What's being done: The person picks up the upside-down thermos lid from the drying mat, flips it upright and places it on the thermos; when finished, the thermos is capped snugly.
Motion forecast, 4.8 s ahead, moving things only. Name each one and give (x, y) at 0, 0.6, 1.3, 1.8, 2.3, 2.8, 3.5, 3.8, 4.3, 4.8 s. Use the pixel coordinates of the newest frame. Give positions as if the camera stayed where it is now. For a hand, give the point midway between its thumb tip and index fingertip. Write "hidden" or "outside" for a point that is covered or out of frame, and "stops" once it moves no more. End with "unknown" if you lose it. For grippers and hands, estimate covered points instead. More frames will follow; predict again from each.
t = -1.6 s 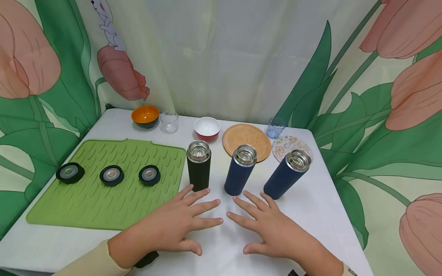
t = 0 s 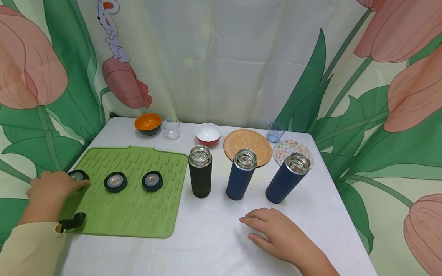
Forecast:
black thermos lid with steel top: (78, 179) (128, 185) (189, 211) (209, 218) (218, 221) (218, 218) (217, 219) (215, 223) (213, 223) (212, 209)
left hand: (73, 182) (132, 186) (193, 213) (212, 222) (222, 226) (223, 224) (209, 211) (215, 217) (218, 225) (218, 212)
right hand: (246, 230) (241, 231) (232, 228) (227, 227) (224, 224) (224, 220) (223, 219) (223, 221) (223, 221) (229, 210)

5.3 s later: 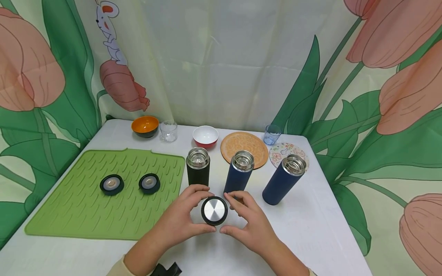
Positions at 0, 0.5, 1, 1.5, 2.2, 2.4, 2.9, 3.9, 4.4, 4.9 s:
black thermos lid with steel top: (214, 210) (217, 213) (203, 204) (199, 210) (183, 166) (186, 152) (195, 153) stops
left hand: (218, 215) (222, 217) (210, 208) (205, 212) (188, 170) (191, 156) (198, 155) (198, 159) (201, 155) (201, 155)
right hand: (224, 213) (222, 216) (218, 200) (205, 176) (196, 173) stops

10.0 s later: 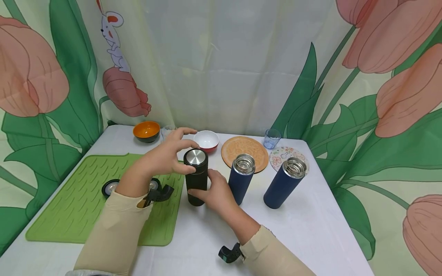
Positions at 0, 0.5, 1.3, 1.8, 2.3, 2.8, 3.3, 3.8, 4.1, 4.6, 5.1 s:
left hand: (198, 161) (197, 163) (200, 162) (199, 163) (198, 167) (203, 161) (201, 165) (202, 164) (202, 164) (177, 172) unknown
right hand: (196, 183) (194, 180) (195, 183) (195, 180) (196, 182) (197, 182) (197, 181) (196, 183) (197, 182) (200, 184) (211, 204)

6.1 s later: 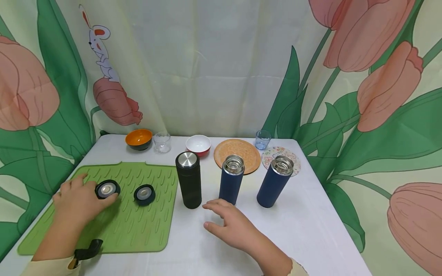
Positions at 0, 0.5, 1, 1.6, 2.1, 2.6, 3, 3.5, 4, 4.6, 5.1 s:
navy blue thermos lid: (107, 190) (169, 217) (198, 221) (201, 219) (200, 215) (200, 216) (198, 214) (201, 213) (205, 215) stops
left hand: (108, 192) (171, 221) (200, 228) (203, 225) (201, 215) (203, 218) (203, 216) (206, 218) (212, 220) stops
right hand: (204, 216) (201, 217) (201, 222) (204, 222) (204, 220) (204, 221) (207, 215) (208, 212) (211, 216) (228, 201) (239, 180)

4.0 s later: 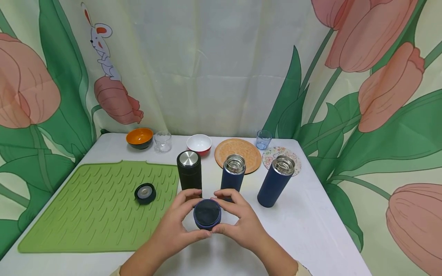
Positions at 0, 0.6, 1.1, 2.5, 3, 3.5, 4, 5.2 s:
navy blue thermos lid: (207, 214) (208, 213) (207, 215) (240, 158) (236, 160) stops
left hand: (213, 220) (214, 218) (214, 220) (245, 160) (239, 161) (241, 160) stops
right hand: (212, 215) (229, 200) (240, 179) (236, 182) stops

